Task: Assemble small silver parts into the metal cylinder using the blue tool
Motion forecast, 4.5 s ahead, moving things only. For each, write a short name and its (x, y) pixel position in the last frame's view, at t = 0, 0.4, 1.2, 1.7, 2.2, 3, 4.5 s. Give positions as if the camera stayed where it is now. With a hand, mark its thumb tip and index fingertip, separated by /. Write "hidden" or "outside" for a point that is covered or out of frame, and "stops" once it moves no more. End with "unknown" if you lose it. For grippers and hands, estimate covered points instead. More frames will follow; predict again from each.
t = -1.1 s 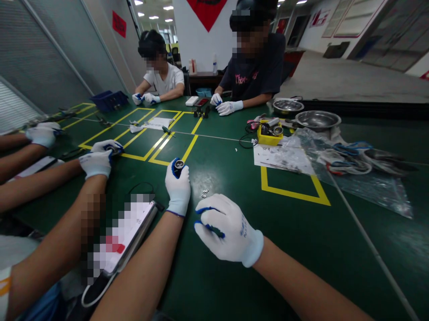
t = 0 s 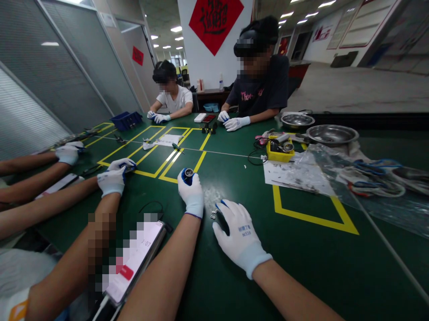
black part with metal cylinder: (188, 174) (183, 166) (186, 167) (182, 163) (191, 170) (202, 185) (204, 184)
left hand: (194, 174)/(185, 169) (188, 168)/(178, 162) (190, 169)/(182, 162) (186, 166)/(180, 160) (196, 172)/(188, 166) (207, 188)/(203, 181) (209, 187)/(205, 181)
right hand: (217, 222)/(216, 205) (219, 222)/(217, 207) (220, 220)/(218, 208) (222, 217)/(220, 208) (223, 215)/(222, 205) (217, 227)/(216, 206) (212, 231)/(214, 209)

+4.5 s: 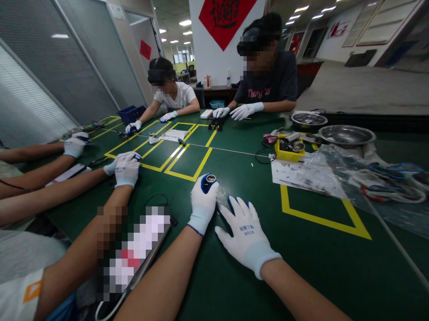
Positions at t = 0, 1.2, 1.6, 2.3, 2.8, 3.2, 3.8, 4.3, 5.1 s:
black part with metal cylinder: (210, 180) (211, 180) (211, 179) (210, 179) (210, 178) (211, 178) (219, 182) (244, 198) (247, 205)
left hand: (215, 184)/(211, 177) (216, 183)/(213, 177) (216, 183)/(213, 177) (214, 181)/(211, 176) (215, 182)/(212, 177) (216, 182)/(213, 177) (224, 187)/(219, 176) (241, 207)/(241, 193) (242, 201)/(240, 204)
right hand: (217, 228)/(219, 206) (216, 228)/(219, 208) (217, 226)/(219, 206) (216, 214)/(216, 210) (222, 218)/(220, 209) (222, 216)/(220, 212) (226, 208)/(230, 191) (237, 202)/(236, 192) (240, 201)/(237, 196)

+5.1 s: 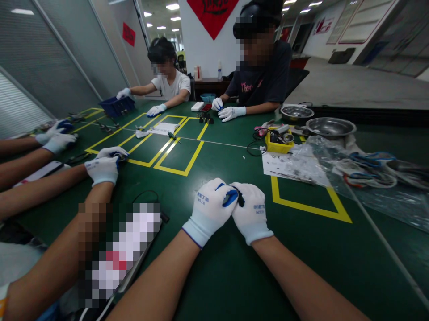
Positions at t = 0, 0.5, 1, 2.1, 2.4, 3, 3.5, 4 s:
black part with metal cylinder: (239, 196) (239, 196) (240, 195) (188, 121) (184, 126) (176, 134) stops
black part with metal cylinder: hidden hidden hidden hidden (168, 163) (168, 163) (192, 170) (221, 179)
left hand: (234, 193)/(232, 196) (236, 193)/(236, 197) (235, 193)/(235, 196) (190, 130)/(189, 123) (187, 127)/(181, 127) (178, 147)/(168, 140) (184, 170)/(184, 161) (223, 184)/(219, 164)
right hand: (232, 193)/(229, 188) (234, 192)/(230, 184) (232, 191)/(229, 184) (228, 193)/(231, 178) (225, 193)/(225, 181) (228, 188)/(225, 183) (227, 187)/(224, 178) (225, 189)/(222, 176)

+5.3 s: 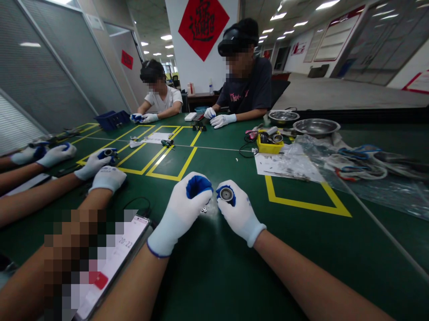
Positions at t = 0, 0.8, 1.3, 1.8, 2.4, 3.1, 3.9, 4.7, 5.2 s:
black part with metal cylinder: (227, 193) (225, 196) (225, 199) (223, 200) (223, 196) (226, 190) (236, 180) (227, 190) (225, 194)
left hand: (210, 191)/(208, 186) (219, 197)/(218, 189) (223, 203)/(225, 204) (221, 202)/(218, 209) (202, 188)/(206, 183) (198, 204)/(199, 204) (202, 208)/(204, 209) (213, 192)/(215, 186) (219, 195)/(219, 190)
right hand: (218, 198)/(216, 194) (217, 201)/(217, 199) (215, 203)/(215, 203) (215, 204)/(215, 204) (216, 200)/(215, 197) (216, 193)/(216, 187) (227, 181)/(228, 175) (218, 192)/(218, 190) (215, 197)/(214, 195)

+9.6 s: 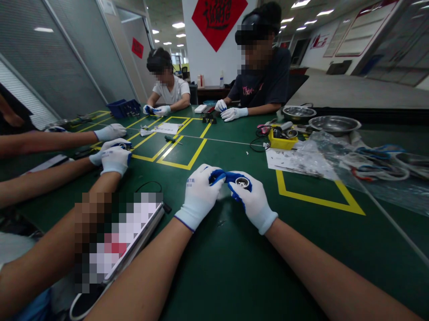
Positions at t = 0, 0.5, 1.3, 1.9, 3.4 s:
black part with metal cylinder: (242, 182) (238, 185) (235, 190) (235, 188) (240, 181)
left hand: (222, 177)/(222, 174) (235, 188)/(235, 186) (235, 194)/(238, 198) (232, 191)/(232, 193) (212, 197)/(219, 198)
right hand: (229, 182)/(227, 176) (226, 189)/(222, 177) (221, 194)/(217, 177) (224, 192)/(223, 173) (229, 179)/(231, 180)

